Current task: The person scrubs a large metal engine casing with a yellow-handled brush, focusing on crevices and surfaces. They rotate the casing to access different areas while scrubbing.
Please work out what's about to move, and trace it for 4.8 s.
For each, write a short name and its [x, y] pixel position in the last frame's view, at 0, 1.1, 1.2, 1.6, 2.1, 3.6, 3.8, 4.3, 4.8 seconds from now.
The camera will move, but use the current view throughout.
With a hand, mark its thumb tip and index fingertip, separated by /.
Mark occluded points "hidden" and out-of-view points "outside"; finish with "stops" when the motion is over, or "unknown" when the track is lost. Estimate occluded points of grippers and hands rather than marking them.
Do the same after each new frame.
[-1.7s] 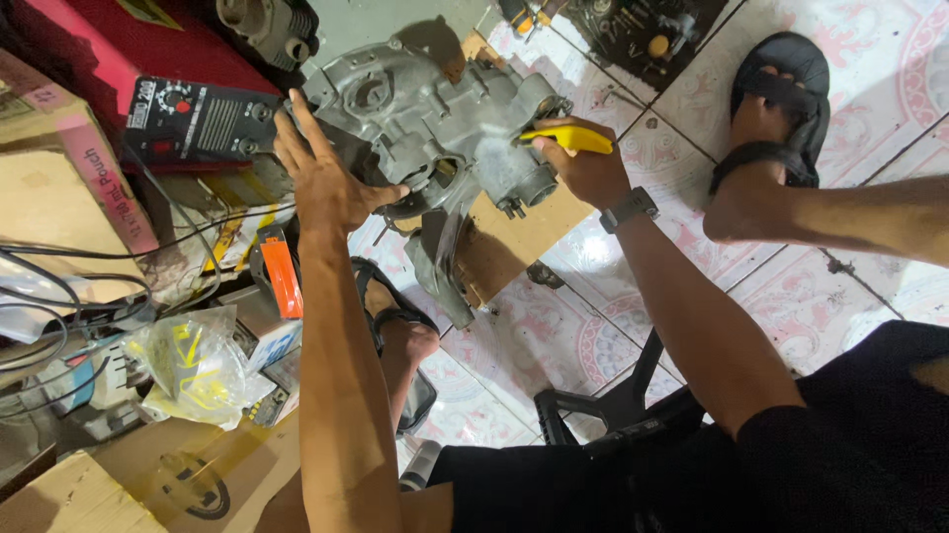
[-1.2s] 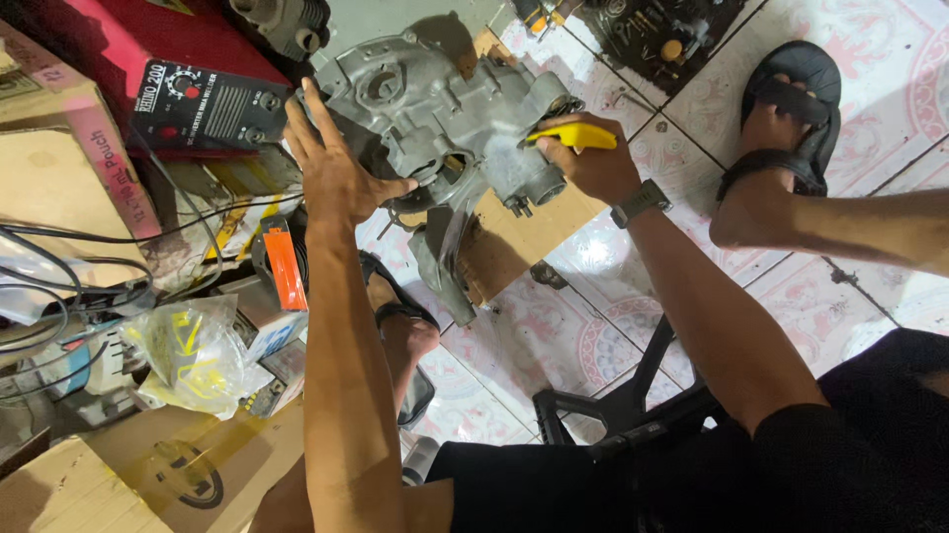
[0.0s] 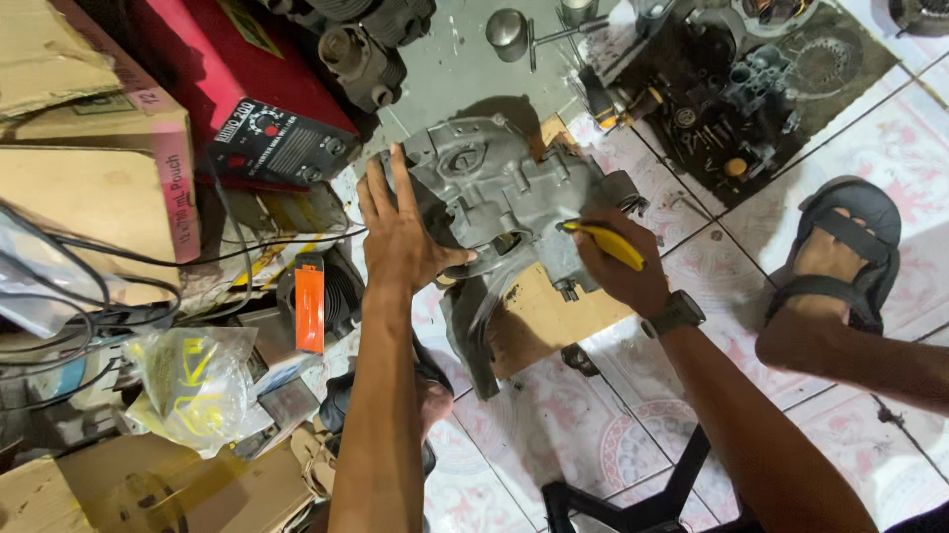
yellow-handled brush: [609, 243] [552, 289] [557, 291] [548, 288] [546, 297] [535, 296] [528, 302] [520, 310] [514, 309]
right hand: [581, 240]/[584, 222] [538, 282]/[542, 264] [537, 282]/[542, 265] [533, 279]/[541, 263] [530, 287]/[534, 273] [518, 293]/[529, 268] [512, 293]/[521, 276] [504, 305]/[506, 282] [493, 302]/[501, 290]

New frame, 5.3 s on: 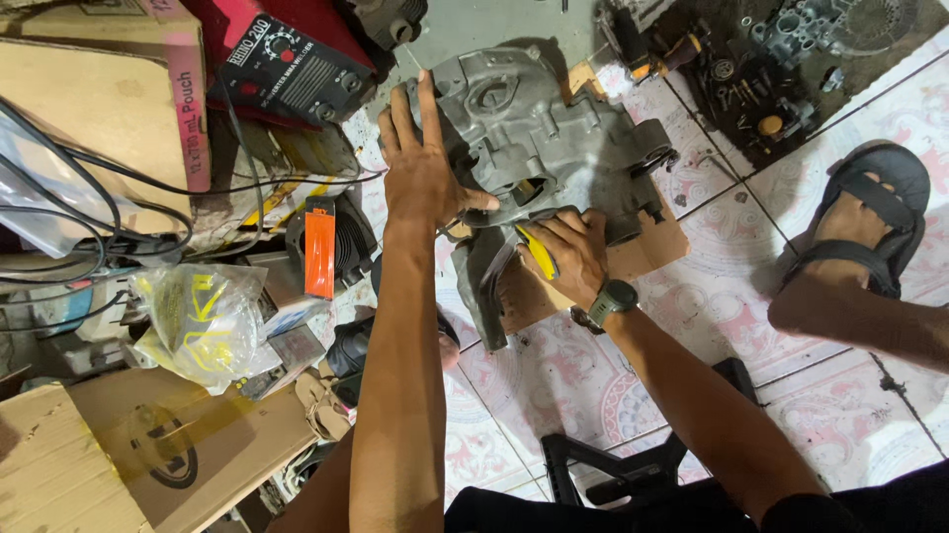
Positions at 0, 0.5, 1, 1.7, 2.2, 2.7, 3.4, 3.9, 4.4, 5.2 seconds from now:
yellow-handled brush: [537, 252] [539, 248] [537, 252] [509, 264] [519, 268] [508, 289] [539, 262] [539, 277] [539, 285] [640, 235]
right hand: [516, 243]/[520, 228] [516, 241]/[524, 227] [519, 250]/[514, 231] [510, 276]/[516, 221] [519, 279]/[510, 236] [511, 293]/[504, 268] [531, 265]/[533, 242] [529, 278]/[531, 258] [526, 286]/[533, 269] [627, 221]/[627, 204]

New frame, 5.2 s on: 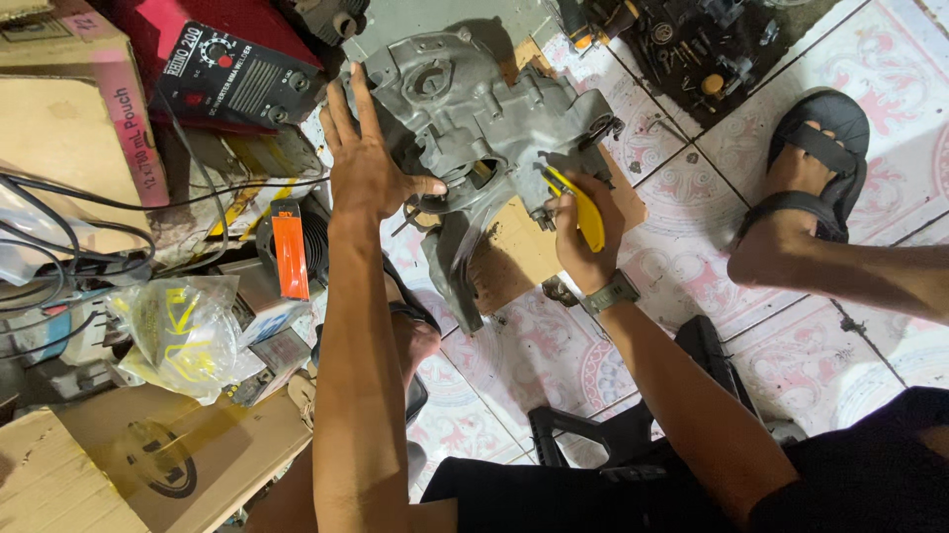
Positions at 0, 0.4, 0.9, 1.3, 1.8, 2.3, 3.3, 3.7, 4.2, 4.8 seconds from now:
gray metal engine casing: [482, 127] [483, 127] [484, 125] [492, 125] [503, 118] stops
yellow-handled brush: [581, 207] [579, 179] [591, 165] [606, 152] [602, 166] [600, 154] [607, 136] [604, 99] [605, 83] [614, 85]
left hand: [446, 188]/[351, 70] [457, 164]/[363, 78] [430, 126]/[362, 72] [439, 125]/[366, 83] [444, 114]/[370, 84] [442, 113]/[369, 75] [440, 114]/[368, 85] stops
right hand: [567, 195]/[567, 178] [560, 171]/[557, 148] [568, 157]/[571, 138] [585, 143]/[585, 127] [581, 147]/[589, 133] [588, 138]/[598, 125] [580, 129]/[587, 109] [579, 98]/[582, 89] [581, 93]/[578, 82] [588, 97]/[582, 88]

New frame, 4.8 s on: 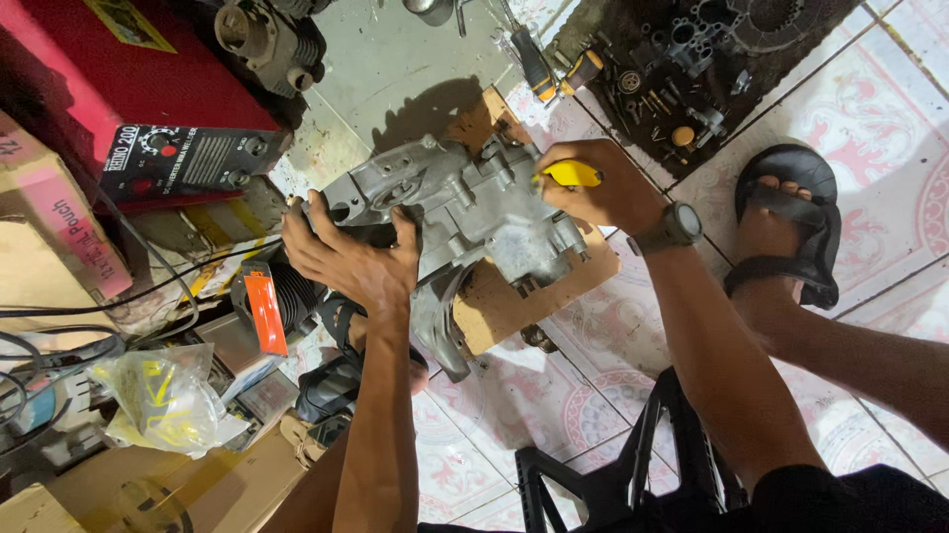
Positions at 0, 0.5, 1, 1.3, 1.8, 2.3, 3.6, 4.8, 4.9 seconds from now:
yellow-handled brush: [569, 173] [582, 198] [641, 198] [648, 196] [601, 216] [558, 214] [549, 227] [488, 245] [490, 243]
left hand: [391, 208]/[307, 192] [394, 211]/[311, 191] [395, 206]/[310, 193] [394, 207]/[310, 192] [391, 212]/[309, 193] [370, 235]/[296, 211] [365, 232]/[294, 212] stops
right hand: [543, 185]/[536, 176] [557, 199]/[550, 187] [608, 178]/[606, 169] [623, 177]/[623, 166] [573, 199]/[574, 188] [529, 200]/[532, 179] [520, 213]/[523, 199] [467, 226]/[467, 204] [468, 224]/[468, 203]

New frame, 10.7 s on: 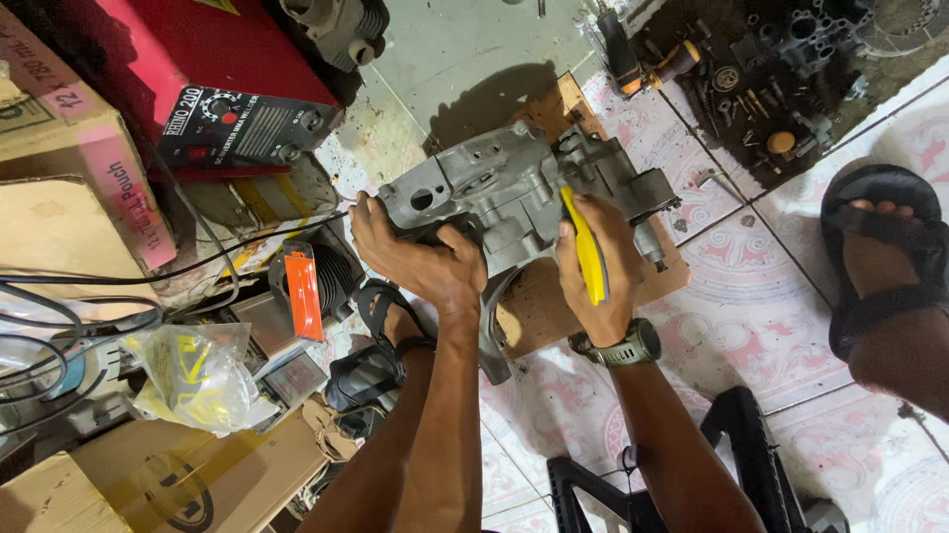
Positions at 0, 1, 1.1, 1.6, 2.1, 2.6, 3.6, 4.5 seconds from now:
yellow-handled brush: [584, 246] [586, 242] [575, 246] [581, 239] [586, 241] [577, 248] [579, 178] [578, 170]
right hand: [561, 224]/[570, 198] [556, 226]/[561, 202] [554, 228]/[559, 203] [548, 225]/[546, 206] [553, 229]/[556, 210] [546, 233]/[547, 212] [543, 197]/[540, 184] [555, 181]/[549, 176]

